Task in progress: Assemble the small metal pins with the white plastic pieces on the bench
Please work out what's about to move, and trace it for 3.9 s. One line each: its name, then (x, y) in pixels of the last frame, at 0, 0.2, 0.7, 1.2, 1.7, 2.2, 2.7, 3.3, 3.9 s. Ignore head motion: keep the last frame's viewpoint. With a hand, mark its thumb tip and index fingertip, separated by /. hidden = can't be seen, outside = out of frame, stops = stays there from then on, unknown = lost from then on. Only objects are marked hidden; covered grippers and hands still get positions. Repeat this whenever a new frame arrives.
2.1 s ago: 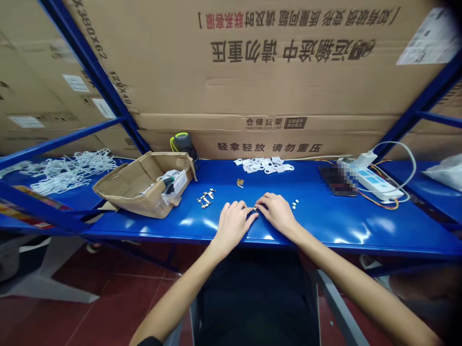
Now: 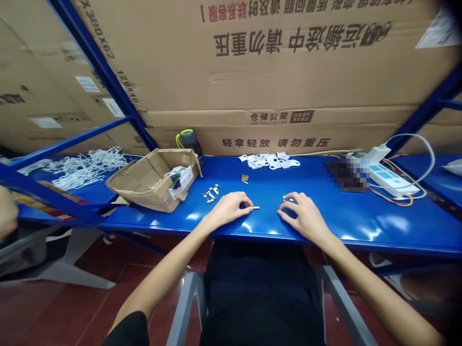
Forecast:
small metal pin: (256, 208) (248, 193) (244, 182) stops
small metal pin: hidden hidden hidden (219, 203) (257, 208) (253, 203) (244, 186) stops
small metal pin: hidden hidden hidden hidden hidden hidden hidden (210, 199) (261, 202)
left hand: (254, 208)/(254, 210) (246, 193)/(246, 194) (231, 180)/(233, 179) (217, 201)/(217, 203) (256, 207)/(256, 209) (251, 202)/(251, 204) (239, 186)/(239, 186) (211, 200)/(209, 203) (261, 200)/(261, 201)
right hand: (279, 211)/(280, 212) (285, 206)/(282, 192) (280, 178)/(282, 177) (264, 195)/(262, 191) (258, 210)/(259, 211) (267, 203)/(267, 206) (286, 188)/(280, 181) (284, 189)/(279, 184) (264, 202)/(263, 205)

